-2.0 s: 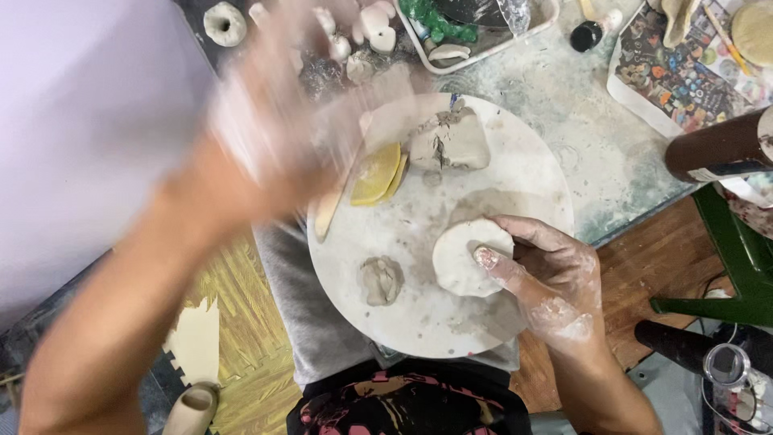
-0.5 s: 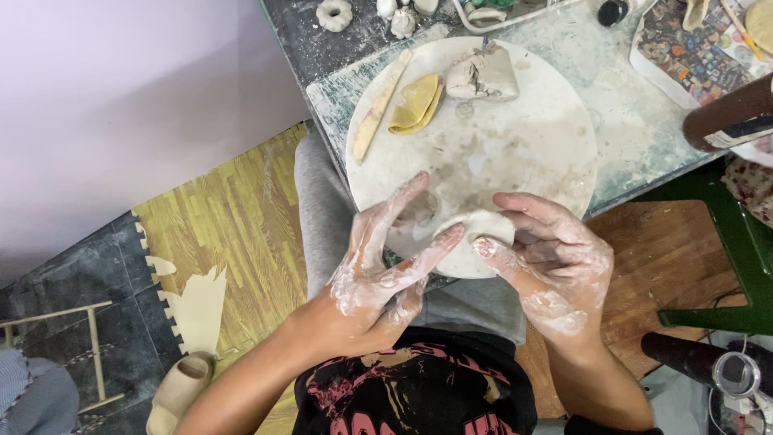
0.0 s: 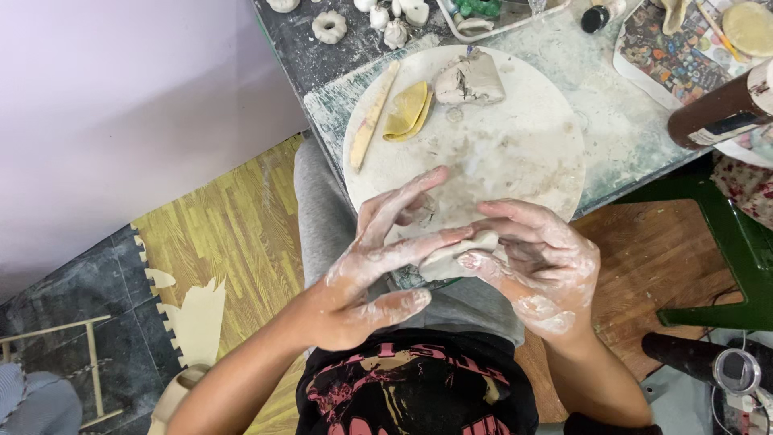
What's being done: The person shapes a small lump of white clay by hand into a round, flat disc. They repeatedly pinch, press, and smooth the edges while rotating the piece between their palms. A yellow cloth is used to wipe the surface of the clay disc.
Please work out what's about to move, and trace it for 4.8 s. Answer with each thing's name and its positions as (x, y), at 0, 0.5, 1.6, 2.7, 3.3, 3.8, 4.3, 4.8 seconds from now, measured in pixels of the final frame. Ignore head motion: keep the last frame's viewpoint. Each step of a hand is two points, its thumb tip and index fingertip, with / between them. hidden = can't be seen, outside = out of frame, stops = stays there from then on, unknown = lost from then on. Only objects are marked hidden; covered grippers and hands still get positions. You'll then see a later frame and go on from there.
white clay disc: (460, 257) (458, 249) (459, 263) hidden (474, 283) (462, 294) (430, 277) (445, 261)
left hand: (428, 302)/(452, 242) (433, 259)/(439, 238) (450, 269)/(468, 247) (459, 291)/(476, 243) (437, 288)/(461, 244) (445, 303)/(474, 251) (460, 313)/(475, 240) (458, 329)/(458, 218)
right hand: (473, 259)/(492, 202) (457, 260)/(473, 229) (461, 265)/(476, 240) (438, 288)/(444, 255) (457, 300)/(468, 263) (463, 301)/(471, 277) (448, 304)/(448, 272) (484, 287)/(470, 252)

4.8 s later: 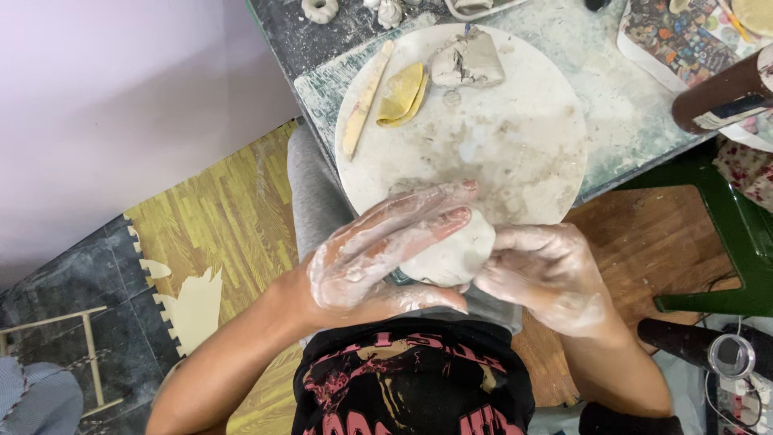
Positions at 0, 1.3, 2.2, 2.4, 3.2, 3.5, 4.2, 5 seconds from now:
white clay disc: (449, 249) (454, 204) (467, 195) (468, 195) (479, 261) (477, 259) (473, 231) (463, 242)
left hand: (463, 319)/(466, 203) (441, 242)/(445, 199) (442, 244)/(446, 222) (449, 242)/(447, 221) (447, 280)/(454, 251) (446, 268)/(452, 248) (425, 237)/(435, 221) (438, 250)/(439, 222)
right hand: (489, 276)/(475, 241) (466, 222)/(471, 194) (476, 213)/(485, 185) (479, 215)/(489, 184) (482, 264)/(472, 235) (476, 264)/(481, 232) (474, 241)/(480, 190) (465, 259)/(468, 177)

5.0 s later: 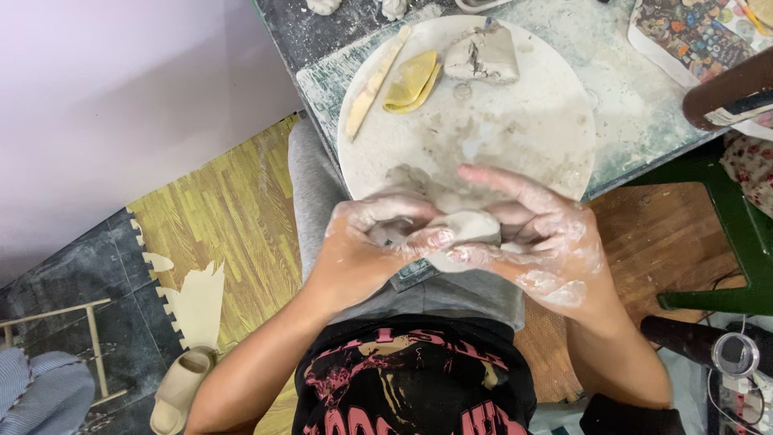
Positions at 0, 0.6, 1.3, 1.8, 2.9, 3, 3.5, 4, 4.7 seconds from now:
white clay disc: (461, 239) (456, 226) (451, 227) (456, 232) (462, 225) (460, 226) (461, 227) (458, 228) (453, 222)
left hand: (437, 248)/(438, 219) (440, 251)/(437, 211) (440, 251)/(442, 211) (432, 242)/(441, 218) (430, 241)/(445, 213) (433, 241)/(442, 213) (438, 245)/(439, 220) (440, 251)/(443, 209) (447, 236)/(461, 195)
right hand: (464, 257)/(467, 173) (483, 228)/(487, 200) (478, 230)/(480, 203) (476, 234)/(475, 203) (472, 239)/(476, 208) (474, 240)/(476, 211) (469, 231)/(473, 205) (465, 235)/(471, 198) (478, 224)/(484, 199)

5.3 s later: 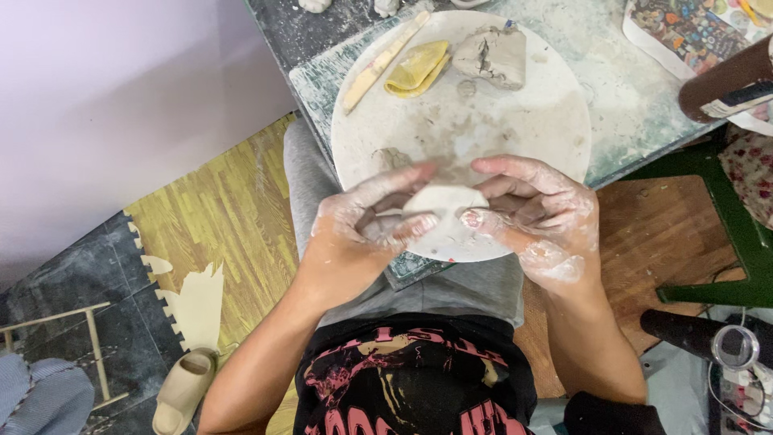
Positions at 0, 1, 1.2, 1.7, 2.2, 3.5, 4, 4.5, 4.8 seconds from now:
white clay disc: (446, 213) (443, 225) (445, 227) (444, 228) (446, 224) (434, 201) (450, 222) (433, 224) (421, 229)
left hand: (428, 227)/(430, 167) (423, 228)/(433, 205) (429, 233)/(434, 208) (422, 227)/(434, 201) (435, 224)/(435, 203) (382, 190)/(407, 163) (428, 233)/(444, 197) (440, 242)/(433, 213) (424, 252)/(419, 209)
right hand: (469, 222)/(477, 167) (469, 227)/(473, 205) (466, 223)/(470, 204) (469, 221)/(471, 198) (464, 216)/(466, 198) (451, 229)/(469, 172) (472, 236)/(477, 192) (457, 235)/(469, 193) (440, 248)/(457, 193)

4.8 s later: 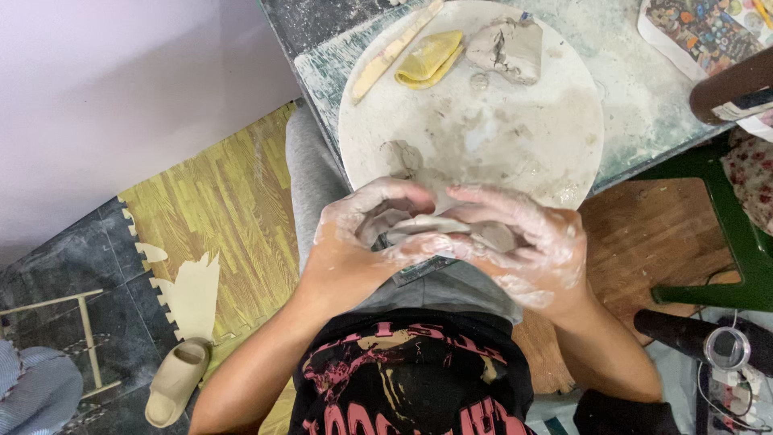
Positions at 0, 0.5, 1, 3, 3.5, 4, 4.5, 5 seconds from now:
white clay disc: (431, 226) (349, 212) (354, 213) (318, 178) (321, 181) (320, 175) (405, 203) (459, 221)
folded yellow cloth: (429, 59) (429, 59) (429, 59) hidden hidden hidden (515, 144) (503, 195)
left hand: (434, 250)/(430, 206) (321, 204)/(329, 185) (328, 207)/(338, 189) (291, 176)/(304, 165) (296, 178)/(307, 167) (290, 179)/(299, 161) (378, 236)/(380, 185) (446, 246)/(446, 188)
right hand: (449, 246)/(469, 191) (469, 176)/(474, 103) (459, 139)/(447, 79) unknown

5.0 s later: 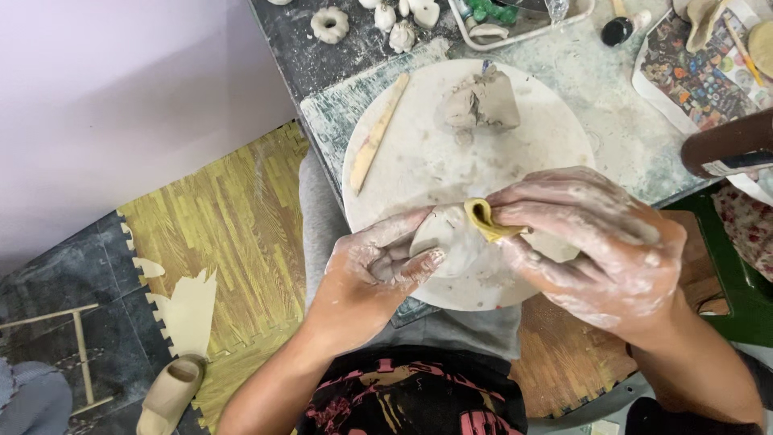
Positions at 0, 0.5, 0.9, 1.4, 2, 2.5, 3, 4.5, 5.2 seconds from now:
white clay disc: (447, 242) (435, 245) (438, 240) (449, 236) (461, 234) (452, 224) stops
folded yellow cloth: (489, 221) (455, 246) (494, 204) (480, 199) (478, 167) (464, 150) stops
left hand: (434, 266)/(435, 209) (432, 266)/(432, 215) (424, 262)/(420, 204) (426, 251)/(434, 204) (433, 254)/(438, 198) (415, 212)/(439, 196) (408, 203)/(441, 199) (392, 198)/(440, 197) (378, 198)/(435, 200)
right hand: (484, 237)/(491, 219) (476, 259)/(477, 232) (505, 231)/(488, 187) (503, 221)/(478, 187) (485, 182)/(475, 157) (487, 226)/(472, 173) (468, 300)/(450, 211) (449, 302)/(448, 203) (439, 298)/(437, 206)

